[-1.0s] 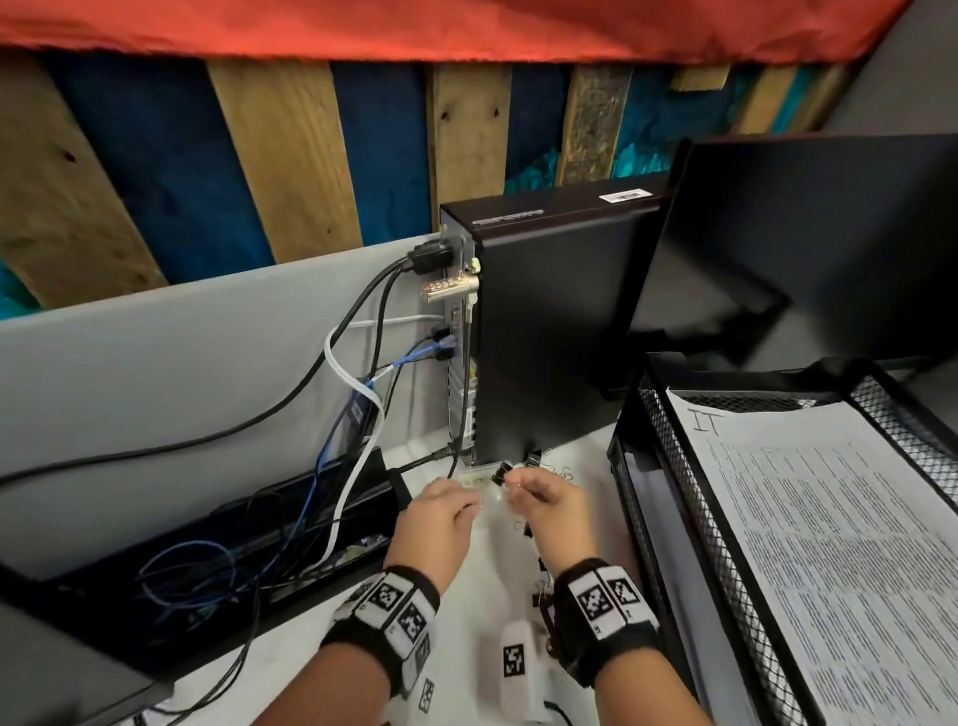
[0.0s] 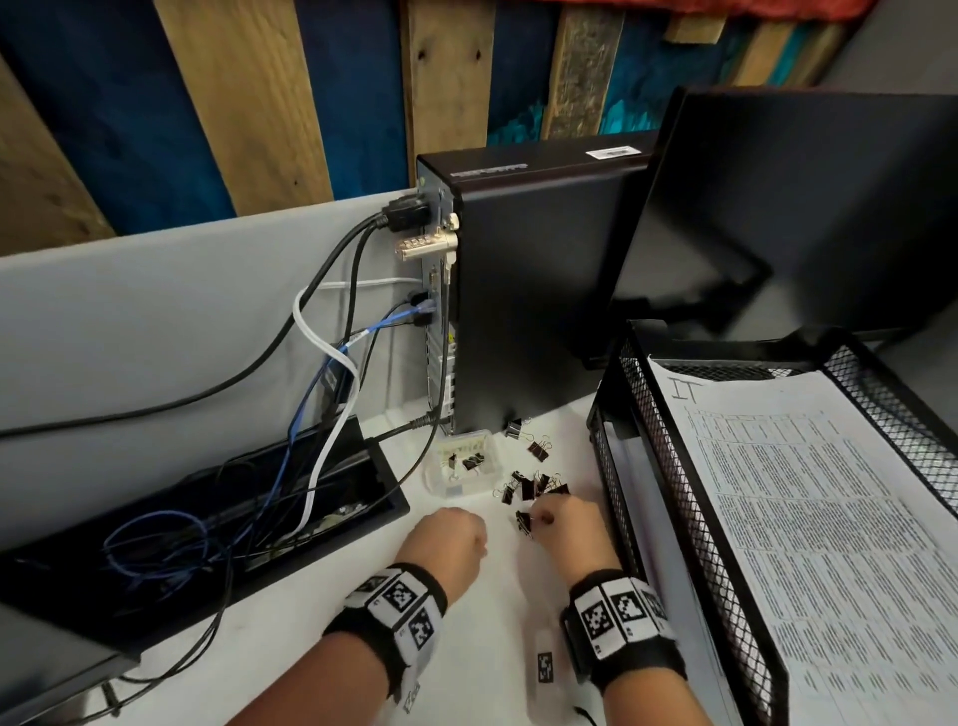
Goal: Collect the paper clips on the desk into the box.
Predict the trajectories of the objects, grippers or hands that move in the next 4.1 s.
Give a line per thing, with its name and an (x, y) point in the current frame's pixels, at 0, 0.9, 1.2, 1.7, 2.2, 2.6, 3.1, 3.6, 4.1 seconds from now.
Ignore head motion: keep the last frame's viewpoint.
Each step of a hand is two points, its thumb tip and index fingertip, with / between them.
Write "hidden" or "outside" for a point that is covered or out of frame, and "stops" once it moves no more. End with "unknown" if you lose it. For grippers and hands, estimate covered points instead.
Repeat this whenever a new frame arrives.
black binder clip: (524, 521) (520, 571) (485, 529) (465, 460) hidden hidden hidden hidden hidden
black binder clip: (558, 489) (558, 489) (558, 489) (557, 495) (555, 501) (498, 454) hidden hidden hidden
black binder clip: (507, 493) (507, 493) (507, 493) (507, 493) (476, 473) (450, 456) hidden hidden hidden
black binder clip: (540, 484) (540, 484) (540, 484) (540, 484) (540, 484) (539, 489) (537, 494) (520, 460) hidden
black binder clip: (527, 488) (527, 488) (527, 488) (527, 488) (527, 488) (527, 488) (525, 492) (476, 459) hidden
left hand: (484, 537)/(484, 537) (532, 576)/(533, 552) (481, 520)/(492, 519) (452, 454)/(460, 438) (502, 498)/(505, 495) (448, 455)/(455, 447) (515, 499)/(530, 475) (468, 479)/(473, 485) (516, 494)/(538, 471)
right hand: (544, 519)/(527, 519) (583, 563)/(566, 535) (553, 545)/(548, 538) (542, 462)/(541, 435) (561, 505)/(563, 497) (512, 454)/(511, 458) (544, 502)/(538, 487) (513, 466)/(510, 466) (561, 469)/(553, 431)

